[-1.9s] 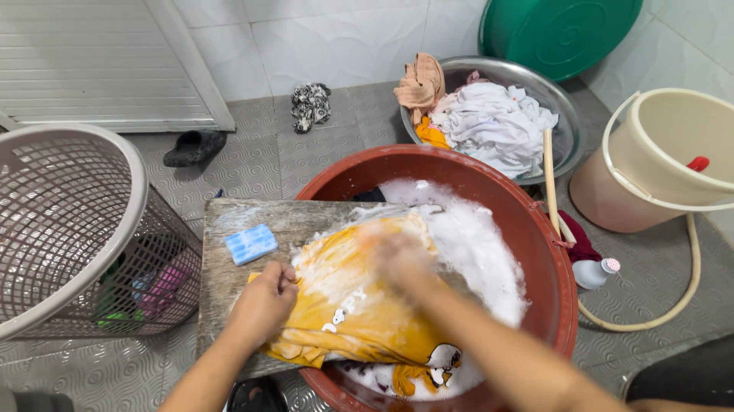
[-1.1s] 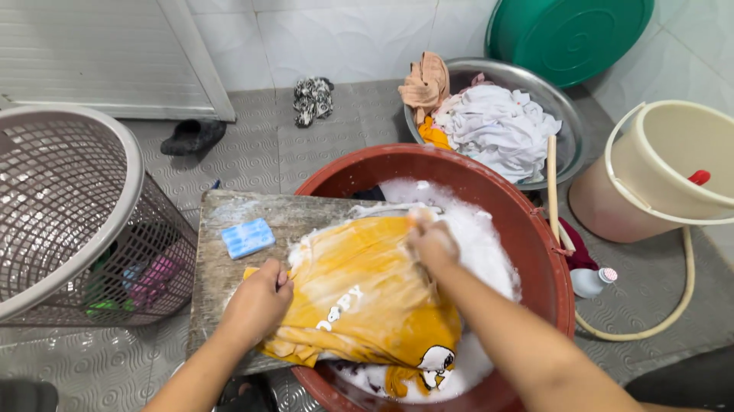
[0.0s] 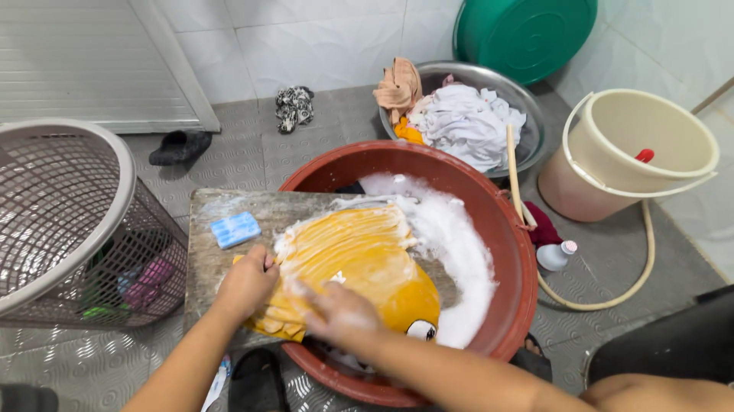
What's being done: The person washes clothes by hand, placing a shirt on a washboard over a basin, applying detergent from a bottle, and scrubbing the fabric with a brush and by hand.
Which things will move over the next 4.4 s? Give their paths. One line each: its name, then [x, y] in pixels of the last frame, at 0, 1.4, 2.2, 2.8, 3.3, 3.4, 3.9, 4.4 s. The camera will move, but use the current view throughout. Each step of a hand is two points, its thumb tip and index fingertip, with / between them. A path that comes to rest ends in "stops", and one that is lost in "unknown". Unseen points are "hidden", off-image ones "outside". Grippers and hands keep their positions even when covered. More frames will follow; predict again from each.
yellow Snoopy T-shirt: [350, 272] [333, 269] [369, 263] [343, 214] [335, 235] [334, 238] [336, 239] [341, 225]
orange scrub brush: [307, 298] [369, 213] [482, 140] [365, 13] [457, 237] [453, 243] [462, 255] [470, 249]
left hand: [277, 266]/[266, 264] [276, 270]/[266, 263] [320, 286]/[306, 273] [288, 296]/[263, 282] [278, 243]/[295, 249] [296, 253]/[307, 267] [305, 319]/[304, 318] [295, 197]/[339, 207]
right hand: [325, 304]/[323, 294] [358, 227]/[358, 225] [482, 144]/[481, 140] [373, 53]/[392, 12] [451, 245]/[464, 223] [449, 242]/[459, 226] [434, 219]/[437, 225] [385, 214]/[357, 229]

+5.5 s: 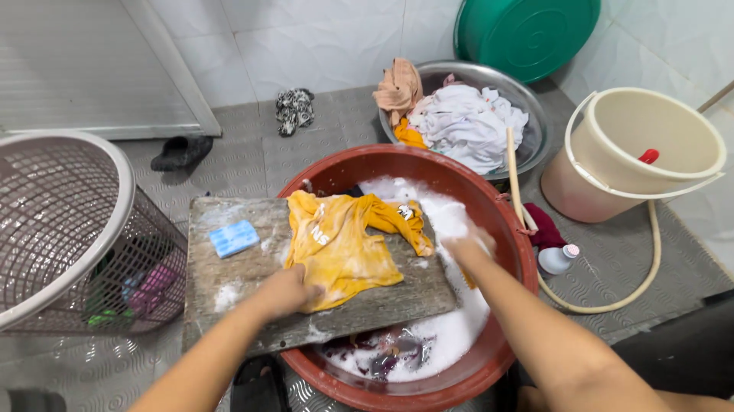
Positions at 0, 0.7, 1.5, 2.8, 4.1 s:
yellow Snoopy T-shirt: [342, 246] [334, 242] [335, 250] [330, 240] [330, 258]
orange scrub brush: [468, 263] [360, 272] [326, 306] [346, 262] [377, 340]
left hand: [322, 283]/[306, 274] [287, 289]/[283, 270] [278, 289]/[275, 275] [279, 290]/[276, 279] [270, 283]/[267, 291]
right hand: [445, 240]/[455, 222] [364, 306]/[358, 289] [339, 326]/[329, 305] [338, 259]/[337, 272] [384, 356]/[360, 309]

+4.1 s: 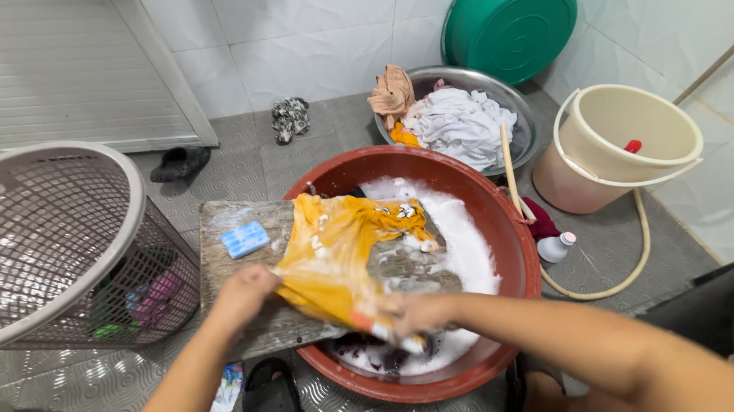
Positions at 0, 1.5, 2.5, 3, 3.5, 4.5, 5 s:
yellow Snoopy T-shirt: [335, 252] [341, 233] [330, 257] stops
orange scrub brush: [384, 328] [467, 250] [467, 250] [467, 250] [461, 251] [467, 252] [467, 252]
white detergent bottle with red label: [554, 247] [554, 247] [554, 247] [554, 247] [554, 247] [548, 248] [551, 208]
left hand: [277, 278]/[274, 287] [283, 261]/[301, 250] [264, 276]/[272, 291] [251, 325]/[235, 287] [246, 278]/[224, 270] [292, 285]/[288, 255] [257, 280]/[237, 269]
right hand: [392, 341]/[366, 300] [458, 184]/[449, 185] [448, 240]/[440, 235] [447, 267]/[444, 269] [461, 236]/[463, 235] [563, 254]/[542, 251] [568, 204]/[553, 198]

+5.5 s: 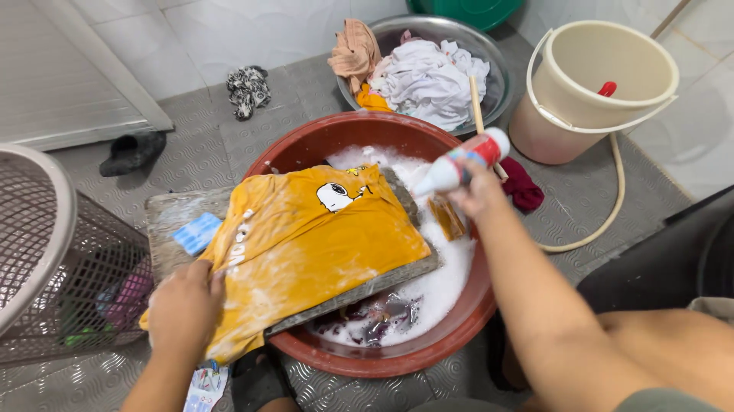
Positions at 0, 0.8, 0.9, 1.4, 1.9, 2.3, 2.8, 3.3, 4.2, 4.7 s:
yellow Snoopy T-shirt: [300, 246] [299, 250] [298, 251] [298, 249] [304, 251] [303, 245] [300, 245] [280, 255] [291, 253] [292, 249]
blue soap bar: [197, 232] [197, 232] [197, 232] [197, 232] [197, 232] [197, 232] [197, 232] [197, 232] [416, 306] [411, 308]
white detergent bottle with red label: [461, 162] [453, 197] [451, 196] [446, 198] [515, 173] [543, 205] [528, 196] stops
right hand: [459, 157]/[453, 155] [440, 197]/[474, 189] [438, 196]/[472, 187] [433, 196]/[462, 190] [533, 157]/[516, 153] [555, 191]/[536, 190] [559, 187]/[549, 191] [258, 209]/[254, 192] [400, 304]/[402, 321] [393, 299]/[396, 303]

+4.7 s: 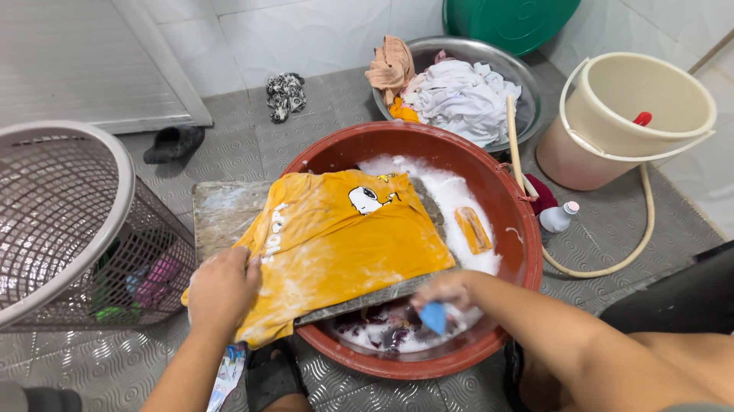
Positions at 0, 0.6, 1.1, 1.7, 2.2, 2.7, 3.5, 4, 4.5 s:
blue soap bar: [434, 317] [426, 251] [427, 238] [377, 255] [310, 266] [310, 240] [344, 202] [383, 241] [424, 249]
left hand: [257, 259]/[242, 264] [260, 263]/[245, 264] [262, 262]/[250, 265] [258, 259]/[245, 261] [252, 257]/[240, 250] [249, 261]/[239, 254] [247, 261]/[238, 253] [251, 256]/[243, 248] [251, 260]/[240, 247]
right hand: [417, 306]/[418, 311] [409, 250]/[416, 250] [415, 240]/[420, 234] [359, 265]/[359, 261] [316, 273]/[315, 262] [307, 246]/[305, 235] [321, 212]/[329, 195] [370, 242]/[373, 239] [409, 250]/[419, 239]

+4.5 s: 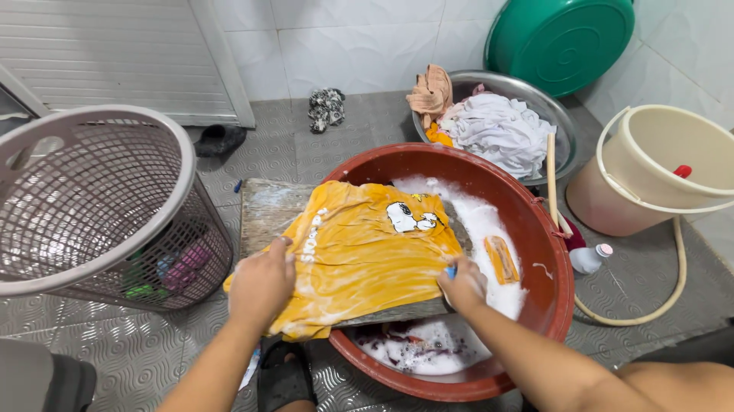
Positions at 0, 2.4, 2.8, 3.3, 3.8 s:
orange scrub brush: [501, 259] [349, 297] [437, 284] [392, 285] [337, 289]
blue soap bar: [452, 272] [286, 202] stops
left hand: [293, 259]/[285, 245] [303, 270]/[285, 243] [301, 270]/[288, 242] [295, 267]/[285, 244] [297, 263]/[285, 255]
right hand: [438, 271]/[448, 262] [350, 302]/[351, 310] [416, 283]/[416, 277] [395, 292]/[384, 283] [355, 295]/[349, 285]

